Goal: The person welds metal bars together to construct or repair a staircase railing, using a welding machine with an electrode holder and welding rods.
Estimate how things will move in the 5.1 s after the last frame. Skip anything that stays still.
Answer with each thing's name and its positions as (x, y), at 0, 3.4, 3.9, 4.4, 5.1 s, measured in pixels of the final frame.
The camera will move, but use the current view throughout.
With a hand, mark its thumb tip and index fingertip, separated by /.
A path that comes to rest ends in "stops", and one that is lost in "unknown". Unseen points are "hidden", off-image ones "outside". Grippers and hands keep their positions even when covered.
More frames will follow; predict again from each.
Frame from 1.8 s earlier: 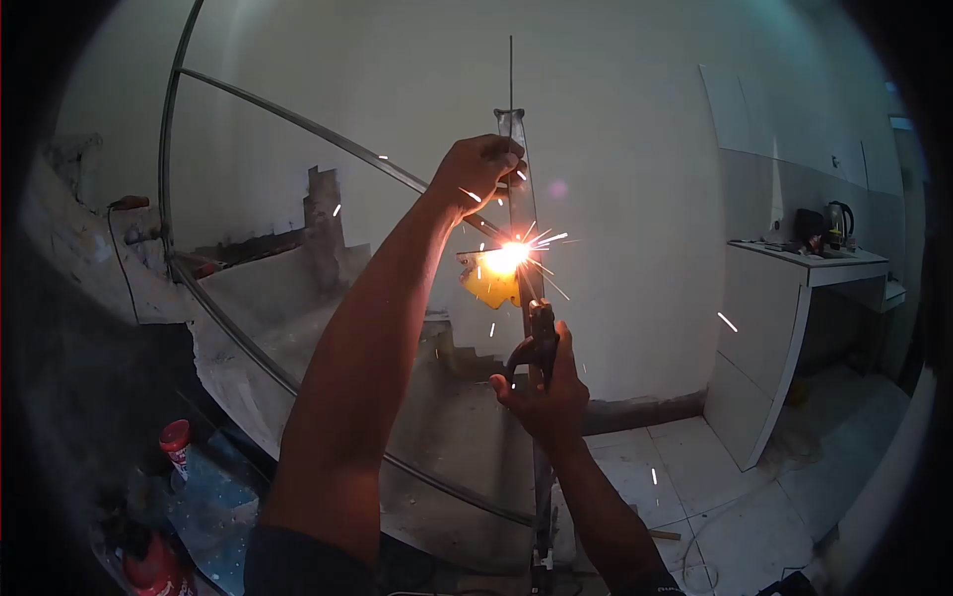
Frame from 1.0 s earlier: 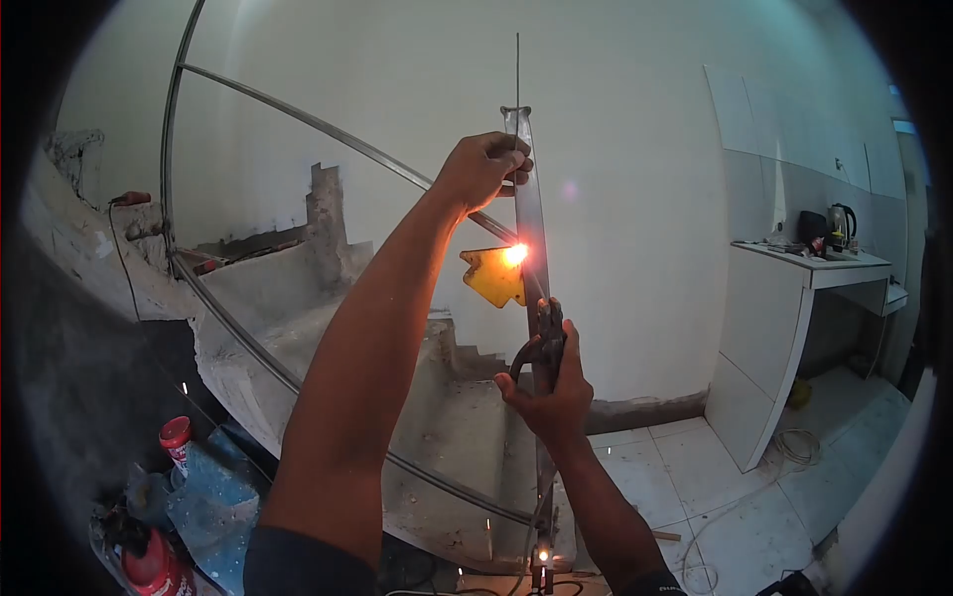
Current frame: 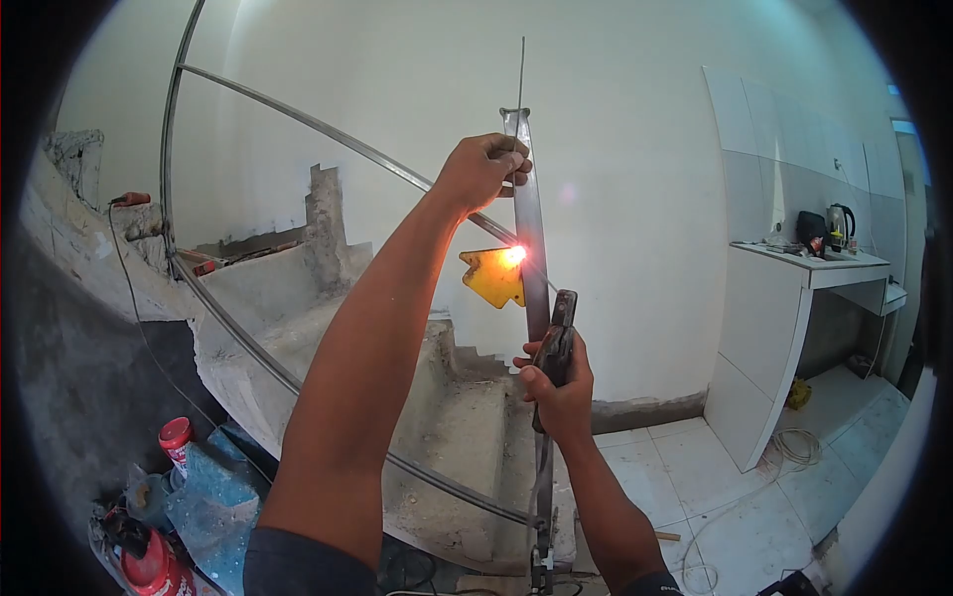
long thin welding rod: (517, 137) hidden hidden hidden (504, 172)

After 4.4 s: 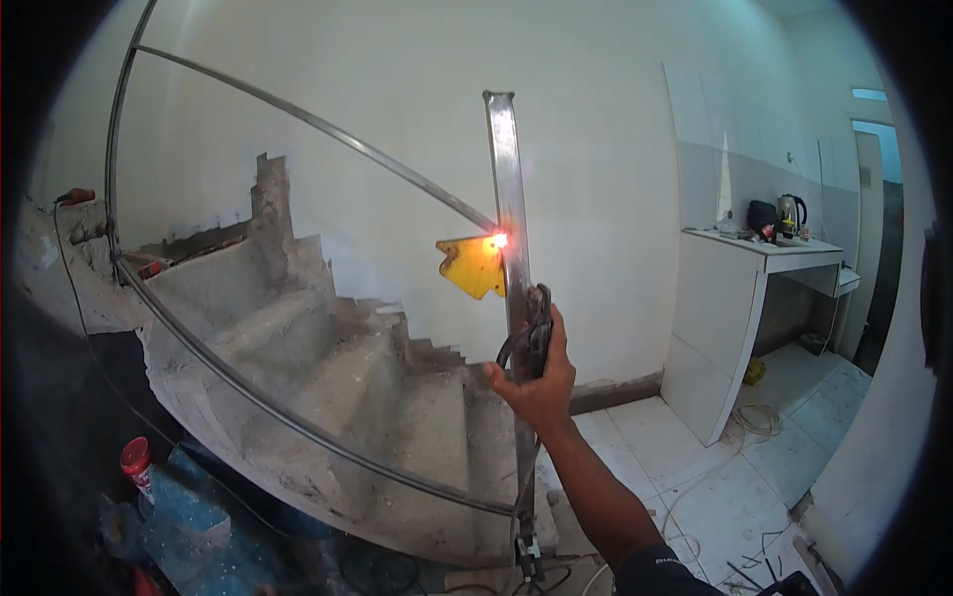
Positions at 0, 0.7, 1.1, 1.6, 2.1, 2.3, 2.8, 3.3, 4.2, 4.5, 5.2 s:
long thin welding rod: hidden (500, 156) (504, 127) (527, 117) (525, 119) (524, 117) (524, 119) (520, 118) (516, 118) (515, 118) (483, 120)

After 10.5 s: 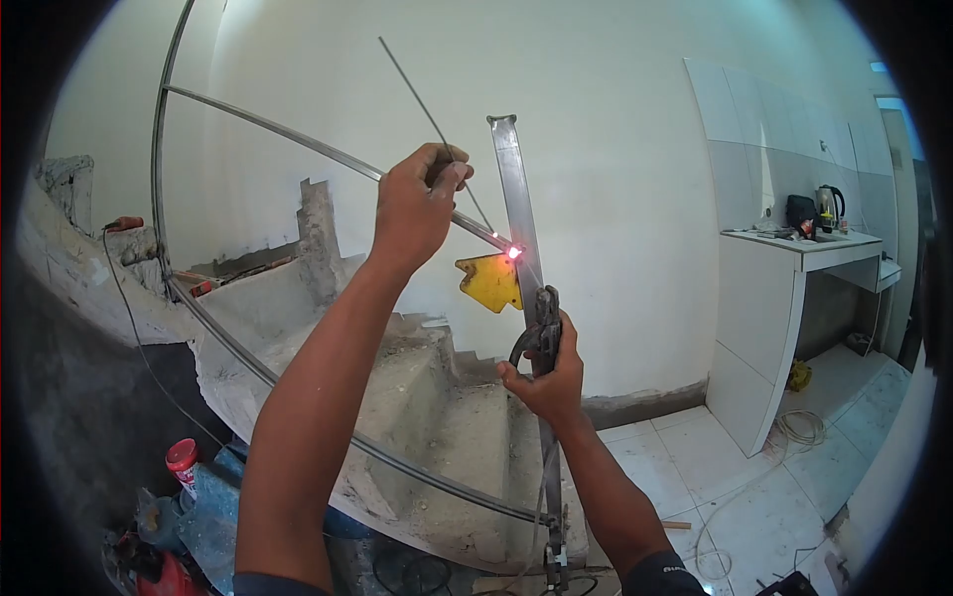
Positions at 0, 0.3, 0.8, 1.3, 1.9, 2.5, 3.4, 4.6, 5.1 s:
long thin welding rod: (444, 142) (382, 209) (254, 383) (274, 501) (267, 507) (459, 166) (482, 157) (500, 152) (505, 143)
left hand: (457, 168)/(461, 163) (403, 217)/(405, 209) (273, 387)/(279, 388) (269, 497)/(270, 496) (269, 503)/(271, 503) (463, 169)/(470, 166) (489, 175)/(494, 176) (502, 174)/(504, 173) (509, 173)/(509, 174)

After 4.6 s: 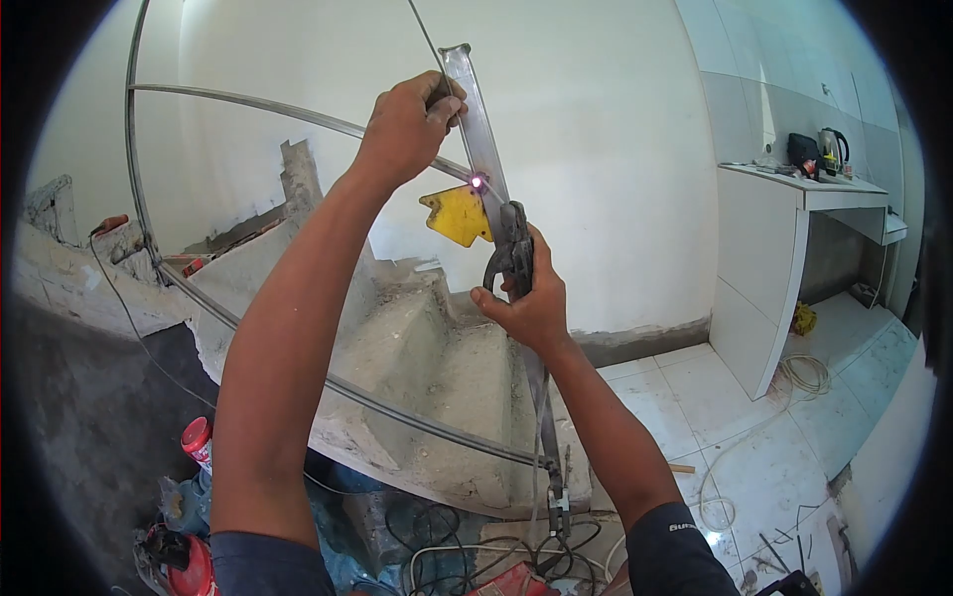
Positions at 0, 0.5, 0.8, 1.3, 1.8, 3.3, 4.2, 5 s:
black electrode holder: (515, 252) (511, 249) (514, 263) (519, 260) (519, 253) hidden (508, 241) (609, 357)
long thin welding rod: (447, 80) (449, 70) (442, 66) (420, 66) (359, 61) (220, 413) (229, 467) (203, 459)
dark welding cable: (538, 440) (538, 435) (536, 432) (535, 433) hidden (531, 442) (531, 434) (534, 469)
left hand: (450, 102)/(454, 102) (457, 100)/(458, 102) (445, 85)/(462, 92) (427, 83)/(438, 86) (393, 76)/(399, 77) (248, 410)/(251, 405) (243, 464)/(245, 461) (211, 451)/(211, 451)
right hand: (474, 295)/(527, 228) (471, 292)/(525, 225) (473, 292)/(515, 233) (502, 285)/(503, 257) (479, 296)/(532, 226) (473, 289)/(526, 226) (472, 283)/(529, 215) (607, 341)/(611, 346)

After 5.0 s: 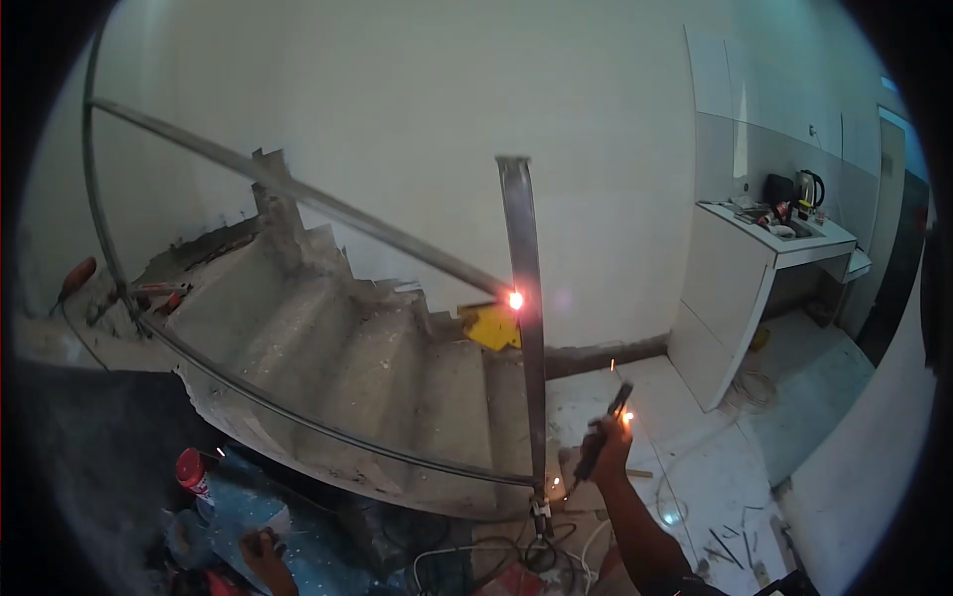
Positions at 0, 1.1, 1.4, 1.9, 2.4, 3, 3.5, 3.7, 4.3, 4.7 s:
black electrode holder: (603, 431) (774, 315) (751, 348) (660, 499) (539, 573) (709, 227) (740, 243) (742, 248) (697, 123) (607, 130)
long thin welding rod: (256, 539) (455, 566) outside outside hidden hidden hidden outside (652, 518) (643, 449)
dark welding cable: (548, 514) (712, 397) (679, 446) outside hidden outside (829, 226) (762, 395) (701, 276) (607, 274)
left hand: (263, 532)/(259, 529) (448, 546)/(452, 538) outside/(509, 594) outside/(432, 590) unknown
right hand: (603, 421)/(604, 419) (771, 319)/(755, 310) (742, 352)/(734, 349) (659, 519)/(644, 503) (542, 588)/(527, 577) (728, 221)/(696, 224) (741, 235)/(728, 248) (733, 230)/(728, 244) (693, 111)/(684, 115) (607, 119)/(602, 129)

